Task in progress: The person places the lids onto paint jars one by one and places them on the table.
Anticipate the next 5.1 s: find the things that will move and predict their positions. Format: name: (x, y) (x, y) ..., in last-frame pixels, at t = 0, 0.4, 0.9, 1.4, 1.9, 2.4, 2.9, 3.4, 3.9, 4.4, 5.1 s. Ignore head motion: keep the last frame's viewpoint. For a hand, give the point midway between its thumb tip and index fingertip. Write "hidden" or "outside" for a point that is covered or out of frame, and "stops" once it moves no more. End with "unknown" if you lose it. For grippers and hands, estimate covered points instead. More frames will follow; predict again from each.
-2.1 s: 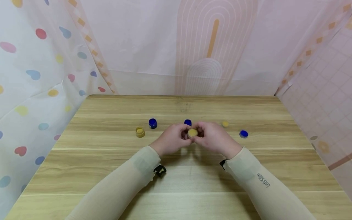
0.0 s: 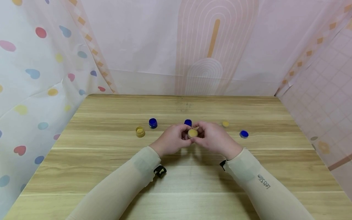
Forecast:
small yellow paint jar: (192, 135) (192, 135) (192, 135) (192, 135) (192, 135) (192, 135) (192, 134) (200, 134) (220, 131) (227, 134) (229, 135)
round yellow jar lid: (193, 133) (193, 133) (193, 133) (193, 133) (193, 133) (194, 133) (194, 132) (201, 131) (220, 129) (228, 132) (230, 133)
left hand: (186, 138) (185, 138) (185, 138) (186, 137) (186, 138) (186, 137) (186, 137) (184, 133) (167, 128) (146, 124) (135, 130)
right hand: (183, 134) (183, 133) (183, 134) (182, 135) (182, 135) (183, 135) (184, 135) (191, 134) (210, 130) (218, 131) (220, 134)

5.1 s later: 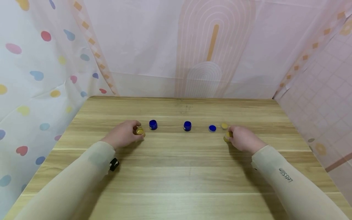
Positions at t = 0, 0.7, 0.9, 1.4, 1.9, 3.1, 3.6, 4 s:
round yellow jar lid: (224, 126) (224, 126) (224, 126) (224, 126) (224, 126) (223, 125) (225, 119) (219, 120)
right hand: (219, 135) (220, 137) (219, 137) (220, 134) (218, 123) (215, 126) (214, 120) (208, 121)

